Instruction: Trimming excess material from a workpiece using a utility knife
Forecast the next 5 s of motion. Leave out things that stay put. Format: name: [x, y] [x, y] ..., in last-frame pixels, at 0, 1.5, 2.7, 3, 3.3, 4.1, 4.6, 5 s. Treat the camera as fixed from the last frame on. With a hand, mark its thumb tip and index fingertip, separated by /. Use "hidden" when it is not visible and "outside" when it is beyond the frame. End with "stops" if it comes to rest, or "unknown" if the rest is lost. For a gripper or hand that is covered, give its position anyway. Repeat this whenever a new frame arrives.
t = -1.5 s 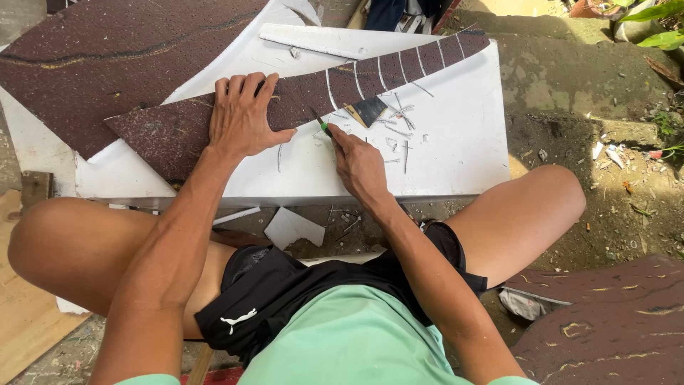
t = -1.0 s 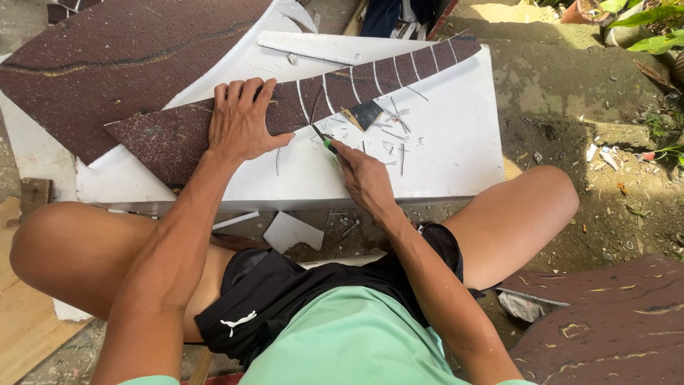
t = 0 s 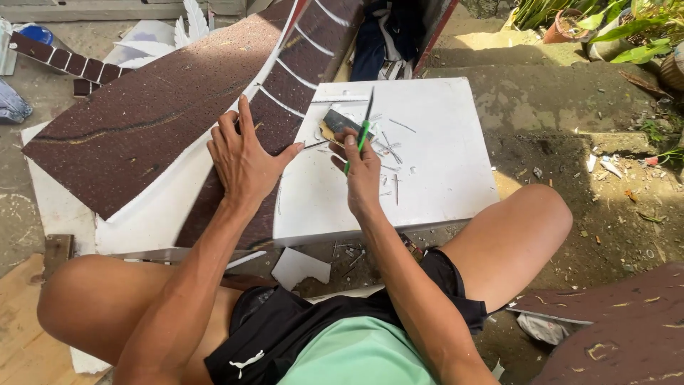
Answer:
tapered brown foam strip with white grooves: [286, 94] [318, 140] [323, 136] [322, 137] [323, 137] [322, 139] stops
green utility knife: [364, 130] [350, 161] [307, 135] [306, 137] [307, 141] [317, 168] [329, 187] [334, 150]
left hand: [300, 144]/[245, 97] [293, 180]/[299, 136] [294, 179]/[298, 135] [295, 177]/[298, 135] [298, 177]/[298, 136] [295, 176]/[296, 137] stops
right hand: [350, 136]/[342, 129] [351, 173]/[355, 158] [306, 154]/[312, 135] [304, 163]/[313, 139] [303, 169]/[313, 145] [322, 195]/[324, 167] [343, 211]/[335, 182] [340, 164]/[337, 146]

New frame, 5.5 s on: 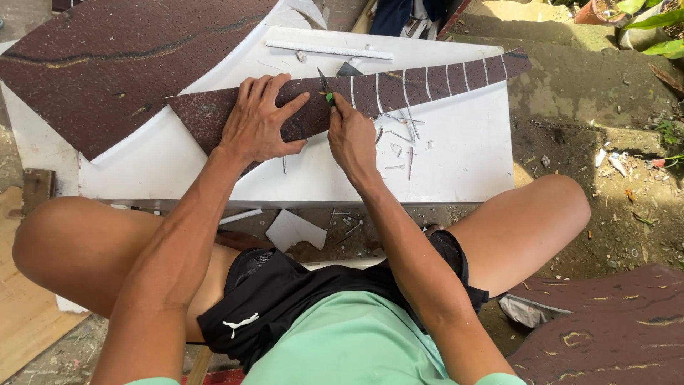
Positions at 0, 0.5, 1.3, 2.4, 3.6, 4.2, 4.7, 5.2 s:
tapered brown foam strip with white grooves: [326, 103] [324, 103] [336, 98] [336, 99] [334, 97] [333, 95] [337, 92] [345, 45]
green utility knife: [329, 97] [329, 97] [331, 115] [349, 141] [347, 138] [357, 139] [354, 106] [379, 79]
left hand: [302, 141]/[308, 97] [300, 140]/[307, 96] [299, 139]/[306, 94] [299, 140]/[304, 95] [299, 136]/[302, 93] [298, 135]/[302, 92] [311, 131]/[311, 80] [341, 120]/[297, 47]
right hand: [336, 111]/[331, 93] [336, 111]/[332, 96] [338, 131]/[332, 114] [360, 152]/[350, 138] [356, 148]/[349, 135] [365, 147]/[360, 139] [333, 118]/[352, 117] [363, 81]/[370, 70]

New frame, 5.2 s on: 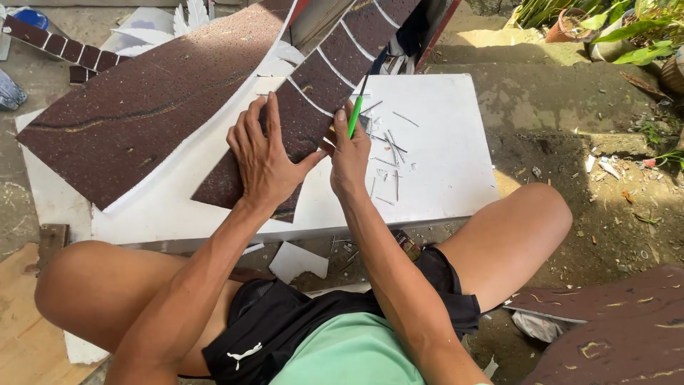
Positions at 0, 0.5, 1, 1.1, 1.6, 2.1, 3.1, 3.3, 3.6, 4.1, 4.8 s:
tapered brown foam strip with white grooves: [321, 86] [353, 116] [339, 123] [337, 121] stops
green utility knife: [356, 111] [382, 143] [374, 149] [343, 134] [295, 129] [288, 124] [290, 135] [292, 141] [298, 152] [309, 170] [335, 188]
left hand: [324, 151]/[276, 92] [314, 186]/[287, 112] [295, 167]/[276, 116] [290, 166]/[273, 116] [286, 168]/[268, 112] [284, 165]/[268, 111] [281, 172]/[268, 108] stops
right hand: [340, 115]/[348, 104] [366, 137]/[368, 133] [366, 147]/[360, 149] [355, 137]/[336, 147] [300, 156]/[303, 127] [275, 154]/[299, 126] [279, 159]/[300, 136] [291, 165]/[303, 141] [299, 177]/[306, 150] [314, 194]/[317, 167] [344, 212]/[343, 182]

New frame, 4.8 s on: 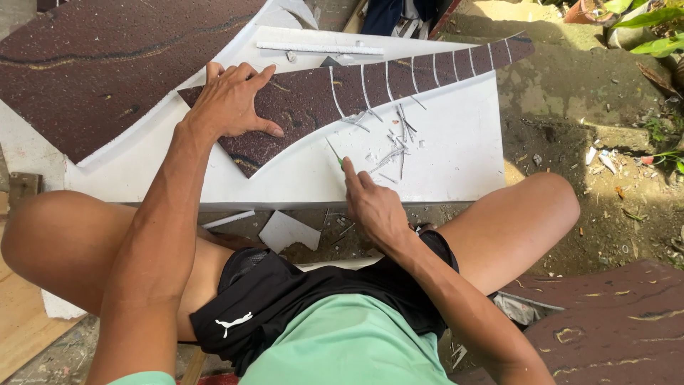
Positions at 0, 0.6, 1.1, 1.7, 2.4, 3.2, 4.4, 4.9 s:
green utility knife: [341, 161] [309, 90] [305, 87] [305, 98] [313, 116] [323, 136] [318, 98] [317, 104]
right hand: [349, 188]/[350, 156] [316, 103]/[315, 88] [314, 99]/[312, 86] [313, 112]/[310, 97] [323, 131]/[318, 115] [336, 153]/[325, 136] [324, 111]/[323, 101] [327, 116]/[322, 105]

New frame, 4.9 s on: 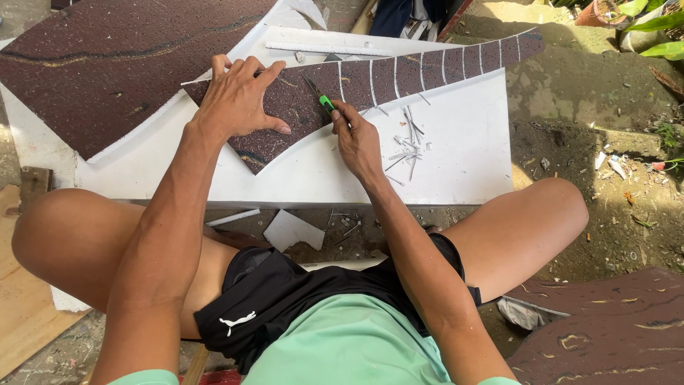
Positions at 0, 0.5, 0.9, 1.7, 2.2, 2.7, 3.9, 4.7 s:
green utility knife: [325, 103] [328, 107] [325, 110] [329, 120] [342, 118] [308, 106] [335, 120] [329, 124]
right hand: [335, 115]/[329, 104] [337, 118]/[332, 107] [335, 121]/[331, 112] [338, 132]/[332, 121] [347, 131]/[345, 117] [306, 131]/[312, 105] [341, 136]/[337, 119] [335, 137]/[333, 125]

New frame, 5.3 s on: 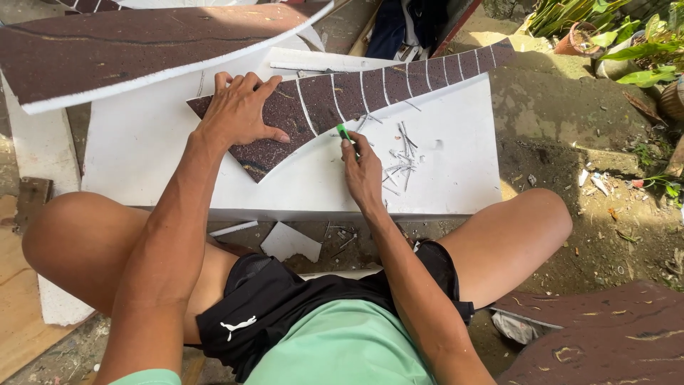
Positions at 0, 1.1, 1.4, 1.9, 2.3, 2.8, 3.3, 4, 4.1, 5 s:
tapered brown foam strip with white grooves: [344, 96] [389, 56] [361, 67] [367, 97] stops
green utility knife: [343, 132] [379, 117] [362, 118] [318, 103] [305, 98] [307, 92] [303, 98] [308, 129] [310, 134] [343, 129]
left hand: [287, 145]/[279, 78] [237, 72]/[213, 80] [286, 110]/[275, 108] [285, 100]/[271, 95] [286, 100]/[270, 92] [287, 101]/[271, 93] [287, 100]/[272, 94] [283, 98]/[270, 94] stops
right hand: [346, 141]/[345, 134] [369, 105]/[374, 96] [351, 109]/[360, 104] [319, 122]/[323, 98] [308, 121]/[312, 97] [309, 115]/[314, 91] [305, 123]/[311, 98] [314, 156]/[317, 127] [316, 162]/[319, 134] [345, 142]/[347, 120]

